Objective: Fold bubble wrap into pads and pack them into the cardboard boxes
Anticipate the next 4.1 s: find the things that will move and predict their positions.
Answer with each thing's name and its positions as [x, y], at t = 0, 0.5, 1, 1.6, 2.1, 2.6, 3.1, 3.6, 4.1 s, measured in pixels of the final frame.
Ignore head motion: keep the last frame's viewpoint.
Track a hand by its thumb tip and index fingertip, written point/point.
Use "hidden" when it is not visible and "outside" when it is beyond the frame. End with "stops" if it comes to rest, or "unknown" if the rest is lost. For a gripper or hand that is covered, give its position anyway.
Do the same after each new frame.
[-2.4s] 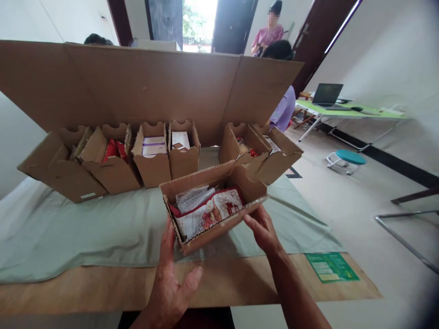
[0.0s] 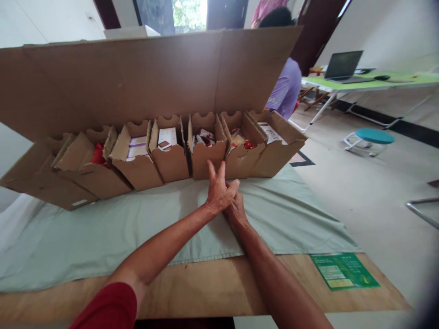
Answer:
cardboard box with white carton printed with brown squares: [170, 150] [170, 150] [170, 150] [170, 150] [170, 150] [170, 150] [165, 149] [171, 174] [218, 207]
cardboard box with purple-striped white cartons: [136, 155] [136, 155] [136, 155] [136, 155] [134, 155] [131, 155] [124, 154] stops
left hand: [234, 183]/[223, 162] [183, 229]/[184, 209] [156, 283]/[170, 257] [140, 227]/[145, 218] [141, 226]/[146, 216] [141, 226]/[146, 216] [141, 226]/[147, 216] [139, 226]/[145, 217] [147, 226]/[149, 201]
right hand: [221, 187]/[216, 187] [195, 214]/[195, 199] [198, 263]/[186, 245] [157, 185]/[158, 174] [136, 162]/[133, 159] [135, 163]/[135, 164] [153, 150]/[148, 141] [174, 180]/[174, 182] [263, 249]/[271, 217]

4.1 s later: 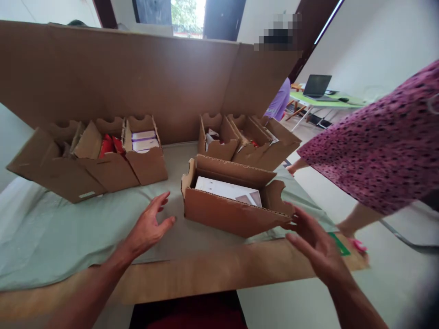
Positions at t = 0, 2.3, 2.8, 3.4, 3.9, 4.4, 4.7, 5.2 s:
cardboard box with white carton printed with brown squares: [233, 198] hidden hidden [265, 177] stops
clear bubble wrap sheet: [17, 206] outside outside [111, 238] [195, 222] [217, 230] [200, 225] [233, 233]
left hand: [173, 215]/[170, 193] [4, 226]/outside outside [139, 236]/[145, 230] [157, 237]/[162, 217] [188, 231]/[191, 214] [231, 274]/[236, 226] [179, 214]/[180, 217]

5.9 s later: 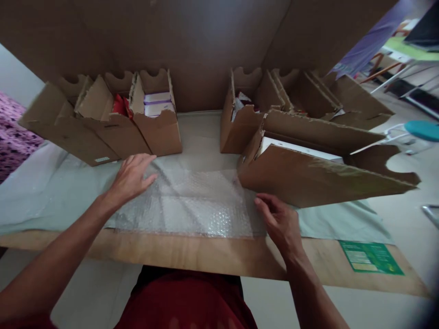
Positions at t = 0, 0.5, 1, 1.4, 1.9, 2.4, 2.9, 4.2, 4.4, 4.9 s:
cardboard box with white carton printed with brown squares: [316, 163] [311, 159] [332, 161] [336, 162] [329, 164] [325, 157] stops
clear bubble wrap sheet: [189, 199] [201, 209] [201, 209] [201, 209] [201, 209] [201, 209] [189, 200] [181, 202] stops
left hand: [156, 177]/[159, 163] [178, 209]/[180, 189] [181, 204]/[185, 184] [253, 187]/[270, 158] [296, 164]/[289, 165] [248, 165]/[259, 146] [184, 204]/[185, 185] [112, 234]/[109, 214] [144, 234]/[143, 212] [165, 232]/[172, 214]
right hand: [257, 199]/[254, 197] [343, 168]/[349, 164] [371, 180]/[363, 183] [371, 143]/[354, 140] [325, 163]/[303, 138] [398, 144]/[392, 130] [201, 193]/[194, 181] [206, 198]/[205, 185] [213, 228]/[210, 206] [228, 221]/[224, 223]

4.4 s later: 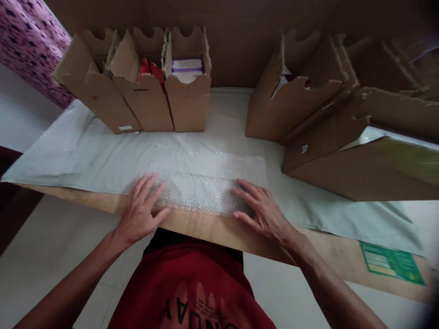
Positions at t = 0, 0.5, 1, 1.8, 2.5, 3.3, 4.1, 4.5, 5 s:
clear bubble wrap sheet: [204, 180] [206, 181] [221, 186] [214, 178] [221, 186] [228, 182] [228, 158] stops
left hand: [165, 204]/[166, 184] [184, 206]/[193, 191] [184, 190]/[175, 194] [166, 171]/[160, 177] [162, 168]/[155, 171] [238, 124]/[244, 123] [215, 186]/[216, 190] [216, 176]/[216, 157] [215, 166]/[216, 157]
right hand: [232, 209]/[230, 189] [250, 205]/[244, 206] [269, 223]/[260, 208] [267, 184]/[269, 187] [272, 195]/[279, 201] [234, 230]/[225, 223] [249, 192]/[243, 175] [234, 192]/[228, 175] [229, 187]/[224, 173]

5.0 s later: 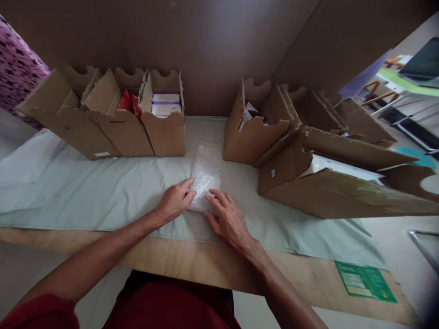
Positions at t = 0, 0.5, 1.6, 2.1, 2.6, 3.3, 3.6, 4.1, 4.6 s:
clear bubble wrap sheet: [205, 180] [203, 179] [199, 183] [200, 191] [198, 189] [196, 216] [210, 232] [265, 249] [402, 152]
left hand: [193, 190]/[195, 180] [195, 213]/[199, 195] [193, 206]/[194, 191] [190, 196]/[191, 184] [180, 197]/[180, 184] [194, 220]/[193, 202] [205, 234]/[205, 206] [225, 244]/[235, 207] [222, 222]/[229, 219]
right hand: [207, 211]/[202, 198] [209, 206]/[201, 203] [207, 204]/[200, 197] [210, 201]/[210, 188] [210, 200]/[202, 193] [209, 222]/[204, 215] [211, 244]/[209, 205] [271, 250]/[267, 246] [420, 139]/[430, 149]

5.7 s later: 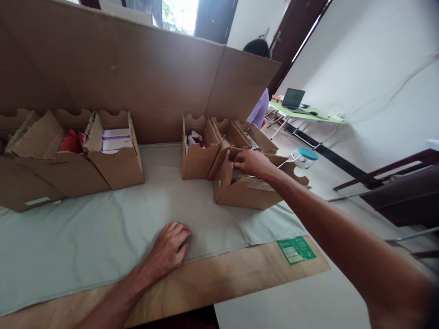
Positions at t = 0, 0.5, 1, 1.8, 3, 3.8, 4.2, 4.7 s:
cardboard box with white carton printed with brown squares: [255, 182] [255, 182] [264, 187] [183, 215] [179, 198] [177, 176] [170, 155] [169, 149]
clear bubble wrap sheet: [235, 172] [235, 172] [231, 175] [132, 209] hidden hidden hidden hidden
left hand: [185, 242]/[194, 238] [206, 220]/[208, 197] [240, 206]/[224, 175] [136, 243]/[131, 211] [165, 251]/[149, 216] [163, 214]/[160, 193] [155, 179]/[157, 170] [156, 175]/[156, 168]
right hand: [233, 165]/[235, 166] [311, 195]/[318, 187] [283, 203]/[282, 191] [201, 243]/[206, 220] [187, 237]/[190, 234] [189, 207]/[189, 196] [185, 185]/[182, 177] [181, 176]/[180, 176]

